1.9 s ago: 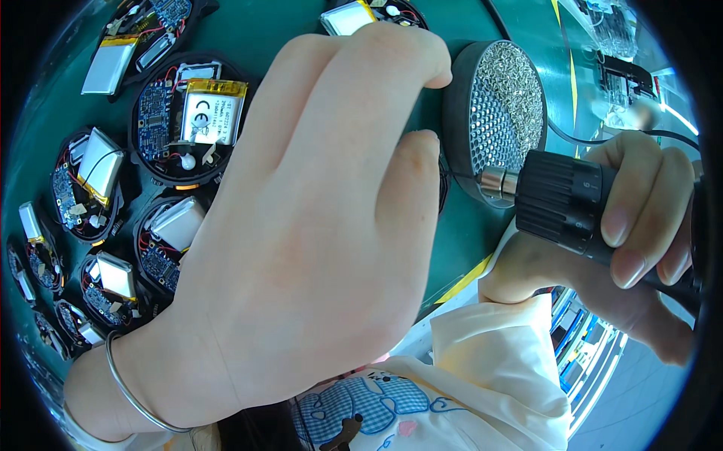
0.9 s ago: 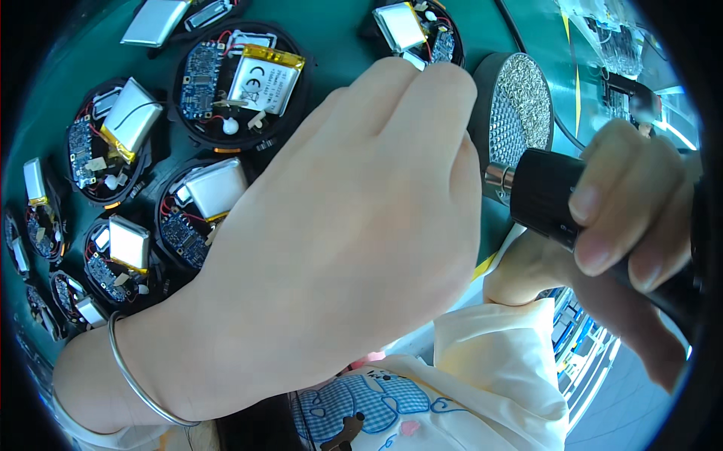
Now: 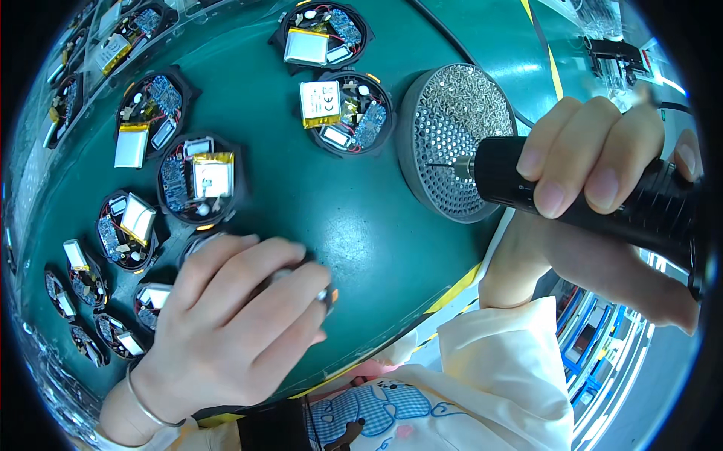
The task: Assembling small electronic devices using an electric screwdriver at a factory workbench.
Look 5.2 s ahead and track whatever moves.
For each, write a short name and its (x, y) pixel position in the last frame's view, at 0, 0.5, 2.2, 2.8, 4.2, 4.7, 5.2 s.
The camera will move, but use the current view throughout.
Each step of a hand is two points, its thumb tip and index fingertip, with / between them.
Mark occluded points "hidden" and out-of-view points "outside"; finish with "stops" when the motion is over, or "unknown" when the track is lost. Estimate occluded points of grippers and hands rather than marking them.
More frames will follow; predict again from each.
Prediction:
black electric screwdriver: (565, 186) (575, 207) (554, 236) (561, 183) (527, 272) (579, 192) (567, 169)
open black smartwatch case with battery: (296, 293) (371, 218) (344, 206) (376, 219) (390, 217) (394, 211) (380, 227)
left hand: (313, 343)/(307, 315) (337, 280)/(369, 217) (352, 265)/(382, 212) (345, 262)/(370, 227) (357, 263)/(381, 215) (356, 257)/(384, 210) (340, 269)/(366, 223)

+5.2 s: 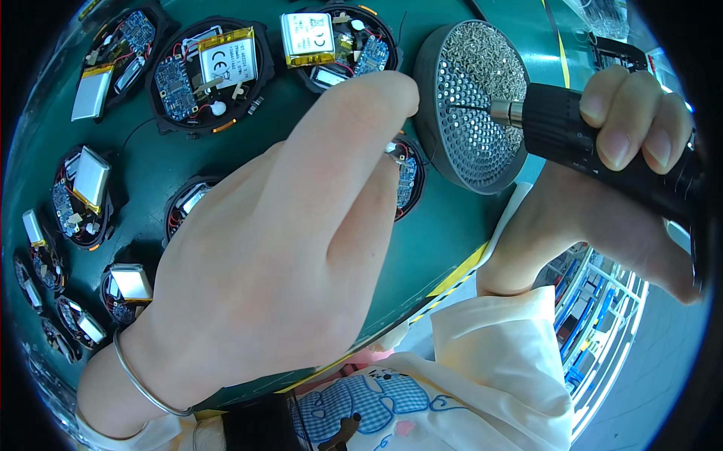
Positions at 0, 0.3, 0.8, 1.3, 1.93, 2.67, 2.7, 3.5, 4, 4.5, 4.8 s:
black electric screwdriver: (593, 138) (615, 214) (610, 245) (604, 257) (579, 245) (624, 165) (623, 159) (606, 183) (602, 196) (597, 212) (593, 220)
open black smartwatch case with battery: (398, 178) (383, 166) (376, 193) (376, 210) (441, 219) hidden hidden (355, 37) stops
open black smartwatch case with battery: (128, 293) (128, 293) (128, 293) (128, 293) (128, 293) hidden hidden (413, 201) (392, 182) (399, 182) (409, 179)
left hand: (346, 229)/(387, 167) (380, 241)/(399, 184) (372, 252)/(385, 239) (361, 269)/(389, 255) (389, 270)/(454, 192) (400, 202)/(494, 111) (390, 175)/(486, 68) (394, 254)/(420, 182) (363, 233)/(396, 213) (394, 253)/(396, 220) (395, 246)/(400, 211)

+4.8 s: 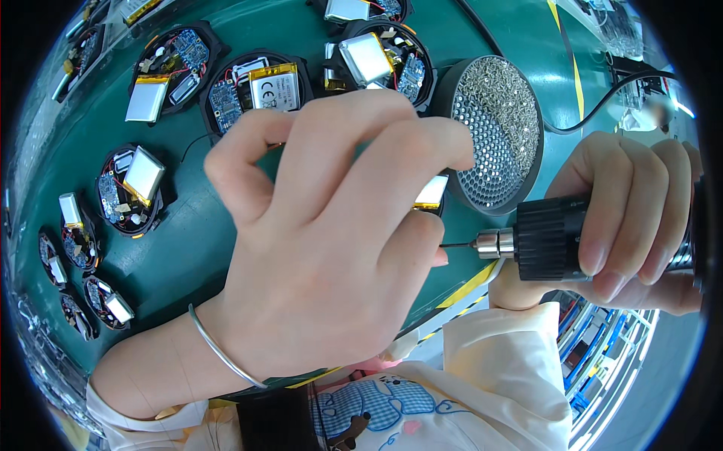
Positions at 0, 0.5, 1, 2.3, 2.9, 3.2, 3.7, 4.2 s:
black electric screwdriver: (587, 237) (598, 222) (597, 219) (559, 268) (562, 260) (537, 280) (570, 243) (569, 236)
open black smartwatch case with battery: (423, 196) (405, 167) (426, 194) hidden hidden hidden hidden (416, 180)
left hand: (409, 253)/(413, 223) (347, 258)/(366, 220) (372, 260)/(400, 202) (381, 266)/(420, 205) (381, 270)/(411, 209) (391, 262)/(433, 201) (405, 247)/(427, 212) (410, 241)/(431, 213)

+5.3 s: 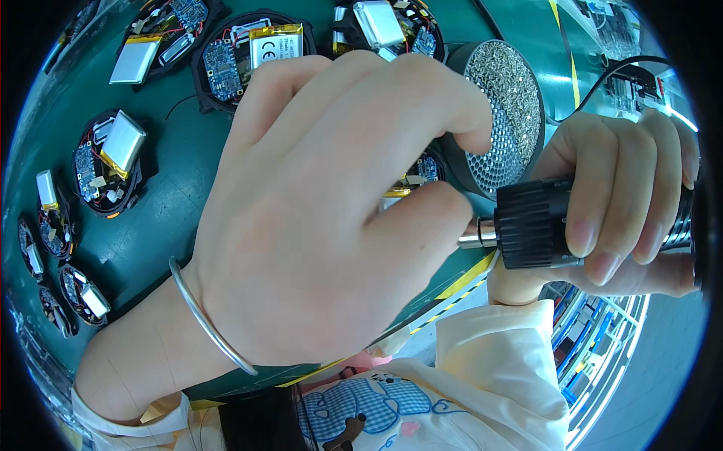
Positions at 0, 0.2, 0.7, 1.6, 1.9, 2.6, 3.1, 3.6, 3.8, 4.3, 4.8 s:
black electric screwdriver: (576, 222) (576, 219) (595, 223) (608, 222) (593, 221) (623, 226) (622, 234) (615, 238) (610, 217) (617, 206) (570, 243)
open black smartwatch case with battery: (416, 176) (430, 185) (430, 185) (430, 185) (430, 185) (430, 185) (465, 169) (480, 167) (498, 179) (508, 178) (480, 186)
left hand: (420, 235)/(444, 208) (422, 242)/(448, 217) (455, 263)/(480, 231) unknown

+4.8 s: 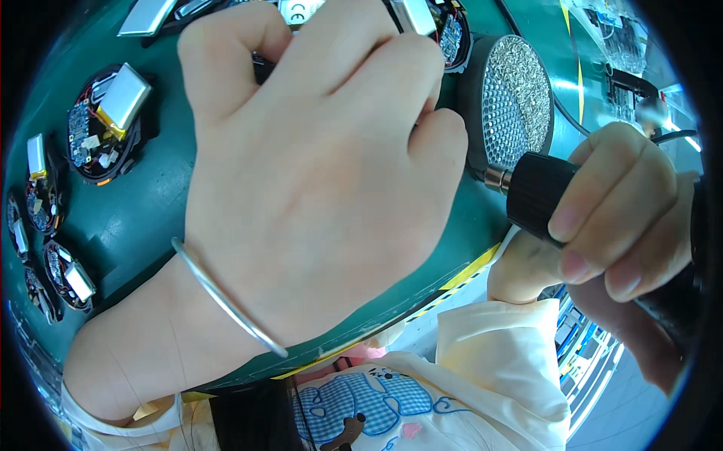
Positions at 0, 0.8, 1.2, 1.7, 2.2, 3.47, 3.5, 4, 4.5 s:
black electric screwdriver: (587, 223) (587, 178) (587, 165) (620, 161) (613, 160) (613, 177) (611, 160) (631, 163) (625, 168)
open black smartwatch case with battery: (485, 173) (442, 181) (432, 184) (406, 166) (411, 173) (424, 156) (414, 147) (436, 45) (436, 45)
open black smartwatch case with battery: hidden (350, 312) (350, 312) (350, 312) (350, 312) (350, 312) (350, 312) (388, 261) (414, 223)
left hand: (371, 208)/(427, 144) (384, 212)/(445, 143) (377, 211)/(442, 154) (381, 217)/(442, 166) (382, 223)/(423, 186) (384, 210)/(420, 179) (381, 207)/(419, 174) (330, 346)/(336, 308) (387, 276)/(406, 239)

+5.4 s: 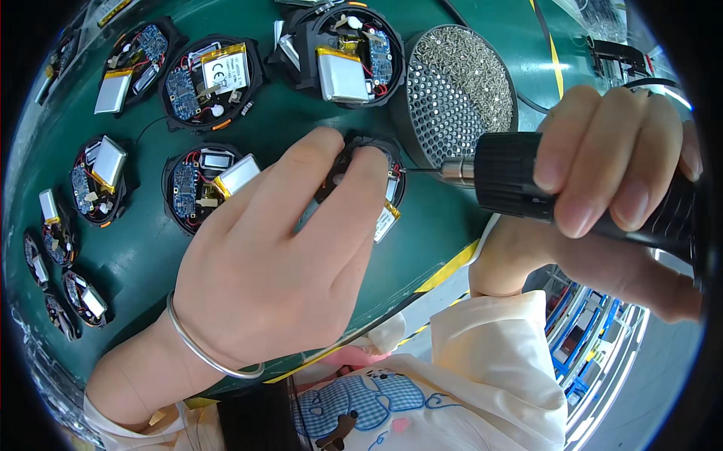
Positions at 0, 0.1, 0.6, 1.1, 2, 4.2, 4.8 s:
black electric screwdriver: (565, 184) (556, 185) (534, 233) (590, 133) (582, 187) (540, 199) (542, 208)
left hand: (327, 249)/(358, 172) (326, 247)/(355, 170) (331, 243)/(359, 169) (347, 233)/(376, 189) (349, 249)/(368, 202) (335, 246)/(351, 193) (339, 240)/(371, 179)

